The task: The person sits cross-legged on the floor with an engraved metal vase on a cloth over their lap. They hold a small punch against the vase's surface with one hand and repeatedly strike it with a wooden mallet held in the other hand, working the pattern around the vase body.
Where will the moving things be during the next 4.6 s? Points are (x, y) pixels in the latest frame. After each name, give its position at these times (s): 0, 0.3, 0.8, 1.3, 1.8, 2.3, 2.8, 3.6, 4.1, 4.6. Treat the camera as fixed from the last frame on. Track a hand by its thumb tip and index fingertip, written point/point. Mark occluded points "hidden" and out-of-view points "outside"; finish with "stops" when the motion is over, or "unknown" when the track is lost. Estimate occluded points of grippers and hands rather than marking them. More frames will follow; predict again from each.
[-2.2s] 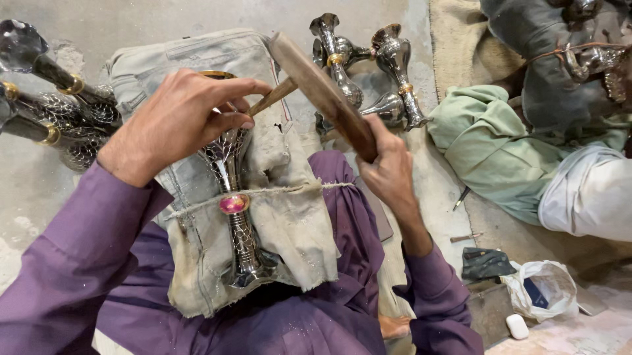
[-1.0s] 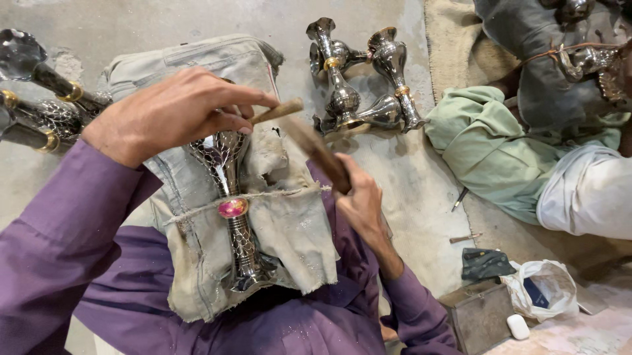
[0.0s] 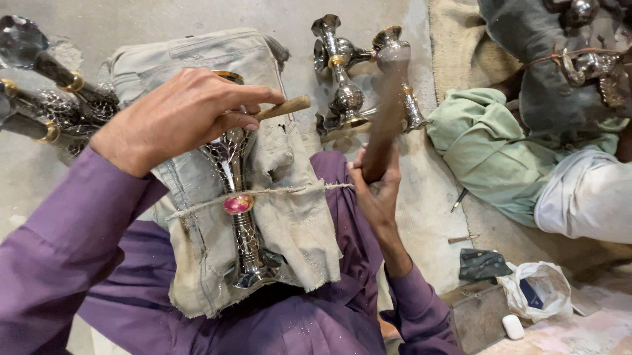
long wooden mallet: (385, 118) (373, 143) (331, 130) (373, 131) (383, 108) (375, 85) (338, 119) (241, 251) (233, 253) (389, 189)
small engraving punch: (279, 109) (275, 99) (279, 113) (283, 124) (265, 102) (255, 99) (274, 106) (183, 196) (196, 189) (175, 129)
left hand: (257, 125)/(281, 93) (258, 120)/(272, 86) (260, 133)/(281, 99) (260, 133)/(282, 110) (251, 124)/(263, 88) (248, 121)/(250, 81) (257, 126)/(273, 91) (207, 202)/(181, 187) (220, 183)/(185, 168) (198, 148)/(164, 113)
right hand: (356, 165)/(364, 146) (355, 164)/(363, 138) (337, 178)/(353, 140) (349, 176)/(373, 138) (361, 151)/(382, 105) (370, 141)/(385, 89) (366, 161)/(374, 116) (284, 256)/(271, 230) (282, 251)/(270, 230) (326, 208)/(345, 200)

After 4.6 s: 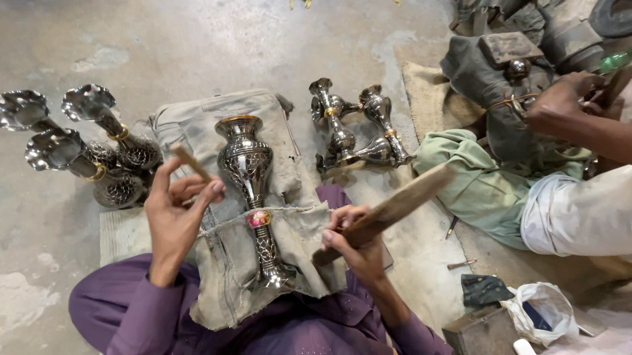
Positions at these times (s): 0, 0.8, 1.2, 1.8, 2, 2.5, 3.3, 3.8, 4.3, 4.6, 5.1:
long wooden mallet: (385, 214) (314, 168) (324, 153) (334, 122) (323, 135) (323, 125) (339, 105) (345, 93) (347, 104) (345, 106) (331, 167)
small engraving punch: (197, 169) (267, 160) (266, 162) (269, 158) (268, 158) (268, 154) (273, 155) (275, 159) (272, 170) (269, 176) (209, 177)
left hand: (216, 185)/(189, 156) (263, 174)/(265, 144) (262, 175)/(265, 146) (262, 174)/(265, 145) (264, 174)/(263, 145) (263, 173)/(264, 145) (268, 174)/(270, 145) (269, 177)/(269, 146) (265, 188)/(265, 156) (262, 194)/(262, 163) (224, 188)/(211, 164)
right hand: (330, 235)/(347, 226) (340, 205)/(339, 166) (368, 176)/(355, 141) (368, 169)/(368, 118) (374, 167)/(360, 124) (372, 163)/(361, 117) (365, 161)/(363, 107) (367, 154)/(367, 99) (372, 151)/(371, 101) (372, 162)/(370, 112) (355, 202)/(354, 176)

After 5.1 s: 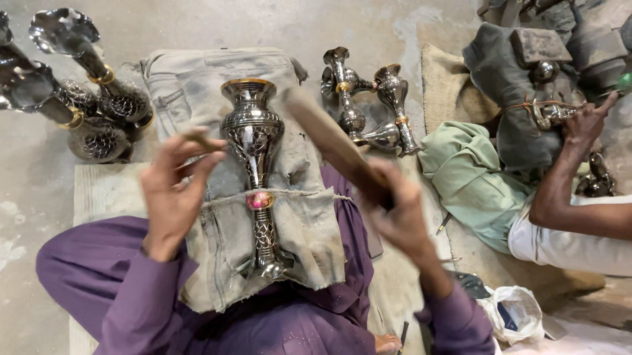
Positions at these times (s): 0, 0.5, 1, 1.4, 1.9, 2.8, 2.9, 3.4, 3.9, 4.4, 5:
long wooden mallet: (339, 150) (237, 273) (398, 197) (369, 150) (333, 151) (357, 119) (350, 113) (326, 90) (332, 80) (321, 139) (349, 138)
small engraving punch: (204, 142) (179, 138) (265, 132) (286, 141) (286, 140) (276, 132) (275, 133) (257, 126) (245, 127) (281, 130) (290, 137)
left hand: (220, 157)/(208, 127) (197, 158)/(171, 124) (259, 151)/(265, 114) (271, 154)/(288, 128) (271, 153)/(288, 125) (267, 148)/(275, 115) (267, 149)/(274, 116) (256, 145)/(253, 112) (250, 146)/(238, 115) (271, 151)/(278, 117) (276, 154)/(291, 125)
right hand: (358, 189)/(363, 163) (295, 280)/(285, 249) (330, 232)/(349, 216) (325, 204)/(338, 190) (354, 192)/(362, 152) (368, 171)/(387, 125) (384, 163)/(396, 118) (375, 133)/(378, 86) (368, 139)/(364, 86) (352, 178)/(345, 137) (373, 182)/(379, 139)

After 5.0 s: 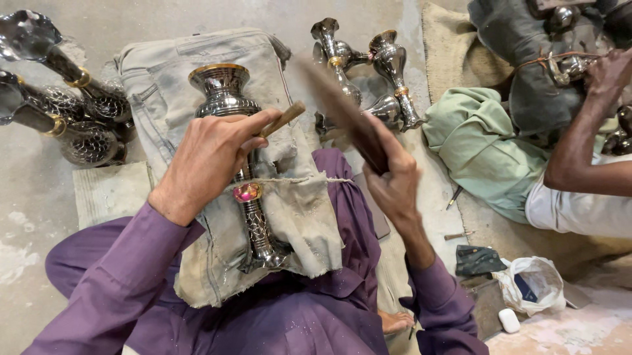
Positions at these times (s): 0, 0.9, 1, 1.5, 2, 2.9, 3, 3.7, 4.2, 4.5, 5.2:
long wooden mallet: (344, 116) (357, 140) (356, 138) (377, 154) (393, 161) (348, 127) (333, 138) (333, 88) (313, 71) (261, 53) (284, 57)
small engraving punch: (278, 122) (285, 135) (286, 136) (289, 152) (287, 152) (251, 123) (252, 123) (250, 120) (234, 117) (211, 125) (254, 125)
left hand: (266, 142)/(277, 109) (265, 149)/(285, 123) (266, 151)/(287, 126) (271, 156)/(294, 140) (262, 156)/(287, 140) (247, 145)/(245, 109) (247, 144)/(245, 108) (247, 141)/(241, 107) (240, 137)/(226, 108) (233, 140)/(206, 115) (252, 143)/(247, 116)
right hand: (374, 160)/(375, 114) (363, 179)/(370, 146) (369, 178)/(378, 146) (360, 183)/(375, 160) (364, 178)/(383, 156) (361, 170)/(368, 130) (362, 172)/(356, 133) (381, 92)/(357, 59) (347, 69)/(312, 41) (313, 57)/(253, 8) (342, 102)/(312, 43)

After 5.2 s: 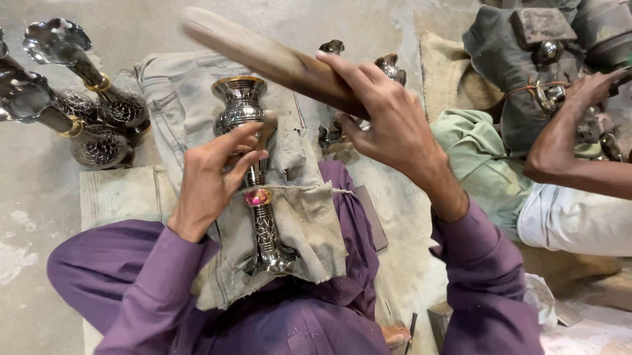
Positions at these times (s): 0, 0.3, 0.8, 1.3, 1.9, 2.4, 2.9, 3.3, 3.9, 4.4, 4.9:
long wooden mallet: (296, 73) (341, 112) (364, 137) (377, 162) (356, 155) (358, 133) (321, 60) (310, 74) (343, 118) (353, 133) (368, 171)
small engraving punch: (264, 135) (278, 136) (287, 144) (288, 160) (284, 159) (269, 144) (241, 137) (221, 135) (257, 139) (264, 154) (246, 134)
left hand: (261, 152)/(257, 126) (269, 154)/(274, 123) (275, 160)/(287, 128) (267, 163)/(295, 149) (262, 165)/(286, 152) (258, 163)/(263, 132) (247, 154)/(237, 123) (240, 154)/(219, 126) (255, 158)/(252, 126) (254, 169)/(259, 139) (251, 149)/(240, 119)
right hand: (347, 117)/(324, 61) (368, 150)/(364, 105) (383, 170)/(391, 129) (381, 178)/(403, 151) (384, 160)/(380, 138) (397, 147)/(379, 116) (371, 101)/(343, 61) (356, 84)/(320, 44) (366, 137)/(346, 98) (379, 152)/(379, 116) (305, 220)/(312, 202)

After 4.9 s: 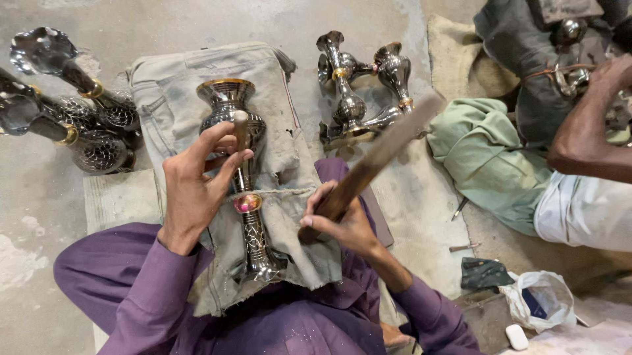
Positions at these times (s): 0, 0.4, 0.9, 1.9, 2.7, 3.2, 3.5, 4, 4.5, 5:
long wooden mallet: (370, 168) (313, 120) (310, 105) (262, 104) (312, 75) (319, 82) (309, 111) (321, 145) (334, 123) (273, 73)
small engraving punch: (241, 135) (240, 129) (234, 131) (210, 144) (233, 135) (242, 126) (261, 131) (281, 149) (220, 131) (221, 138)
left hand: (247, 150)/(233, 120) (242, 150)/(231, 118) (237, 149)/(225, 120) (232, 153)/(200, 131) (238, 150)/(224, 120) (239, 147)/(236, 115) (252, 153)/(257, 119) (250, 158)/(281, 133) (235, 147)/(217, 117) (239, 151)/(211, 128)
right hand: (306, 219)/(314, 201) (338, 165)/(341, 120) (363, 125)/(334, 78) (330, 108)/(277, 65) (349, 123)/(335, 69) (346, 130)/(340, 84) (344, 147)/(347, 110) (339, 184)/(344, 162) (342, 170)/(352, 134) (344, 110)/(320, 61)

